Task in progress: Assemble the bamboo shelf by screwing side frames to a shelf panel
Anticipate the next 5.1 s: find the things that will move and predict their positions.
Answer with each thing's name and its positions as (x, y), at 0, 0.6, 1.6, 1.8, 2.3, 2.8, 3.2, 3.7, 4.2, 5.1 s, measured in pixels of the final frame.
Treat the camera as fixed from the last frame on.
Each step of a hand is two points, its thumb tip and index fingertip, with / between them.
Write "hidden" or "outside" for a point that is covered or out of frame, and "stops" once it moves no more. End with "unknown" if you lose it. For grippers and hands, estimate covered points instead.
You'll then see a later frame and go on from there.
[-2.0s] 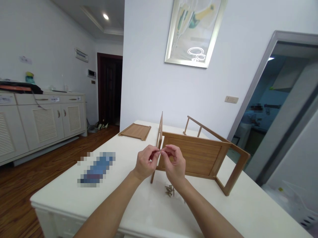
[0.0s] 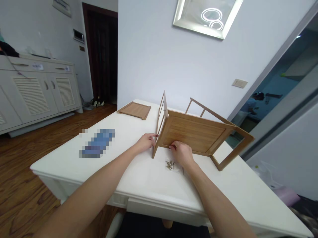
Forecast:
left hand: (153, 144)/(159, 138) (156, 144)/(157, 141) (153, 138)/(155, 134) (150, 137)/(152, 135) (150, 135)/(152, 135) (148, 137)/(152, 137) (151, 140)/(158, 139) (152, 140)/(156, 142) (154, 139)/(156, 138) (151, 137)/(151, 137)
right hand: (172, 145)/(172, 146) (214, 151)/(215, 155) (212, 154)/(210, 155) (212, 154)/(210, 156) (210, 154)/(210, 155) unknown

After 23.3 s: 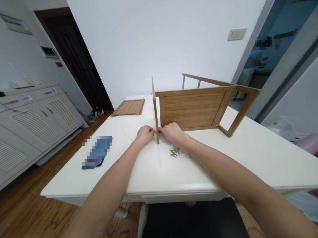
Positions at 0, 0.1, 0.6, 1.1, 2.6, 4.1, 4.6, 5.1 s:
bamboo shelf panel with side frames: (191, 110) (191, 110) (191, 110) (191, 110) (187, 112) (175, 110) stops
left hand: (154, 131)/(155, 134) (155, 131)/(155, 134) (153, 133)/(155, 134) (154, 132)/(155, 133) (163, 134)/(160, 133) (150, 130)/(147, 129) stops
right hand: (163, 131)/(163, 132) (163, 131)/(163, 132) (162, 131)/(162, 132) (162, 132)/(162, 133) (229, 131)/(230, 132) (184, 157)/(181, 154) (182, 152)/(180, 151) (180, 153)/(178, 154)

